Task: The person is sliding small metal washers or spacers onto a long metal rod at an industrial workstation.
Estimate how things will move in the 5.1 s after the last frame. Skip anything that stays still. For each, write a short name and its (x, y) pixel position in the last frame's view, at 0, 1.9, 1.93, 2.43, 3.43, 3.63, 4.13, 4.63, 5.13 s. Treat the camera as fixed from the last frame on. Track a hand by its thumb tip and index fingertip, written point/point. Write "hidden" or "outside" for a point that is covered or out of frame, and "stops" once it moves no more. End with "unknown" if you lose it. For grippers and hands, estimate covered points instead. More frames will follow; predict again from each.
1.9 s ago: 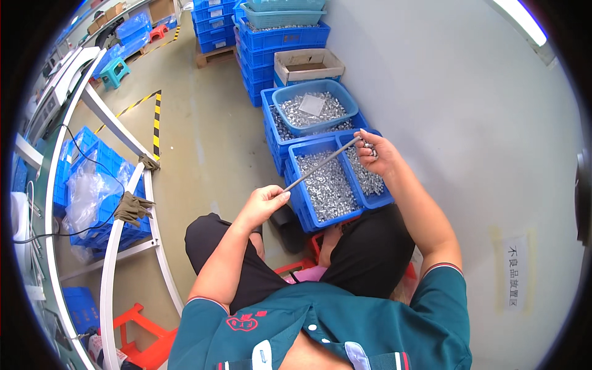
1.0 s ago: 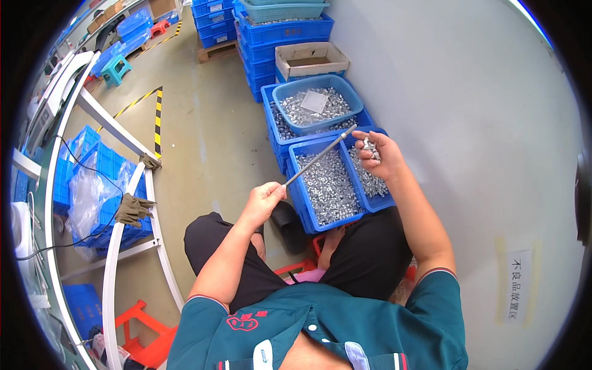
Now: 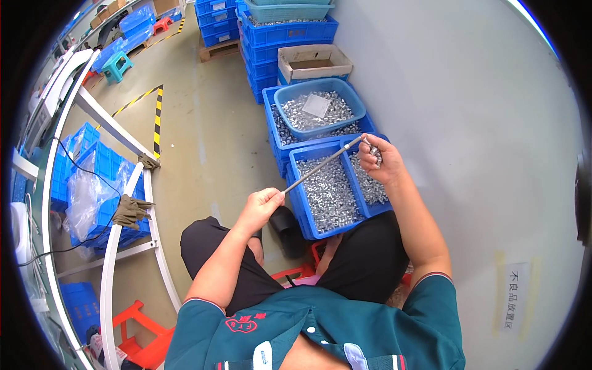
handful of small metal spacers: (375, 153) (370, 148) (371, 148) (353, 160) (367, 155) (368, 157) (365, 161) (371, 149) (365, 153)
right hand: (370, 135)/(363, 136) (364, 129)/(356, 131) (364, 129)/(357, 132) (339, 143)/(338, 147) (356, 137)/(348, 138) (354, 139)/(348, 140) (349, 149)/(342, 149) (365, 131)/(356, 131) (357, 129)/(351, 135)

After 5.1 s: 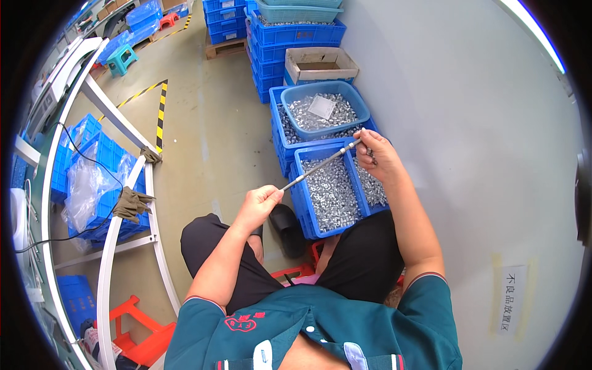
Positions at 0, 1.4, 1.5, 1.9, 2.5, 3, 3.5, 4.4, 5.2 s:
right hand: (364, 131)/(358, 137) (366, 125)/(355, 133) (368, 123)/(355, 130) (367, 123)/(352, 128) (365, 123)/(354, 129) (366, 125)/(353, 129) (363, 129)/(355, 130) (365, 132)/(360, 131) (364, 147)/(364, 149)

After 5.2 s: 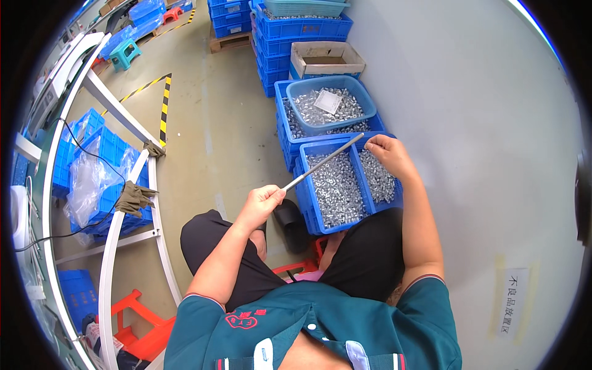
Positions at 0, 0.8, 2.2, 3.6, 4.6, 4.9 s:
right hand: (371, 144)/(371, 145) (366, 139)/(360, 140) (363, 135)/(357, 139) (374, 129)/(368, 136) (370, 128)/(359, 128) (368, 125)/(358, 127)

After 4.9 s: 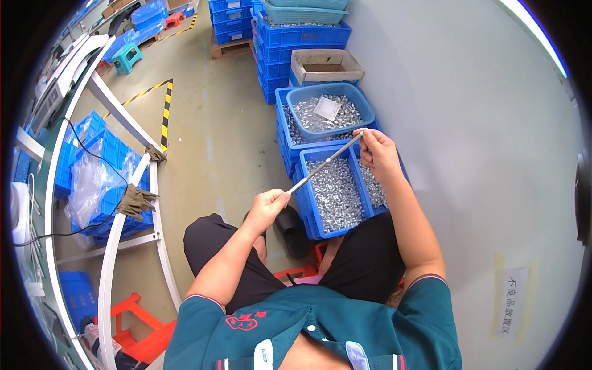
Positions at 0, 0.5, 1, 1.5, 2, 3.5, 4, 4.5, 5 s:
handful of small metal spacers: (368, 151) (372, 153) (375, 155) (363, 164) (351, 172) (375, 153) stops
right hand: (365, 131)/(355, 133) (318, 172)/(314, 174) (367, 138)/(358, 136) (362, 135)/(360, 139) (341, 156)/(336, 166) (372, 135)/(364, 137) (361, 144)/(361, 145) (364, 147)/(358, 145) (367, 142)/(363, 140)

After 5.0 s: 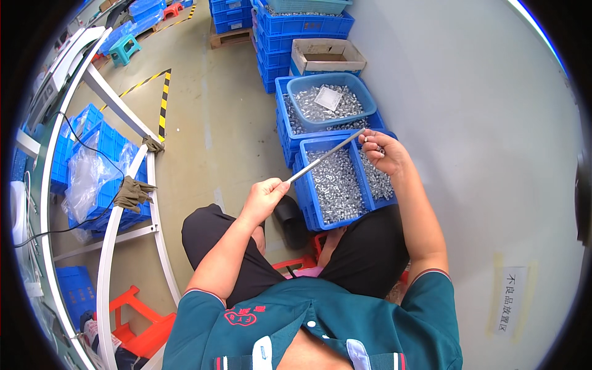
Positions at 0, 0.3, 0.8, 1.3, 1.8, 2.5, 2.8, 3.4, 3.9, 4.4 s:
right hand: (369, 133)/(365, 132) (375, 126)/(372, 130) (371, 125)/(364, 132) (364, 134)/(352, 140) (379, 123)/(372, 131) (362, 129)/(347, 137) (370, 130)/(365, 139) (371, 134)/(364, 136) (371, 129)/(363, 128) (344, 144)/(341, 147)

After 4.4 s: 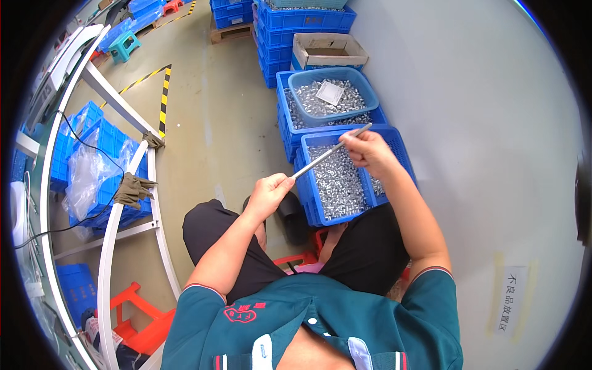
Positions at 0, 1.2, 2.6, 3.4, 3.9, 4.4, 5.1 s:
handful of small metal spacers: hidden (378, 142) (378, 136) (360, 162) (368, 144) (373, 142) (380, 147)
right hand: (347, 139)/(344, 142) (377, 121)/(361, 125) (379, 125)/(371, 121) (343, 146)/(337, 144) (363, 132)/(357, 134) (371, 127)/(364, 130) (370, 125)/(367, 129)

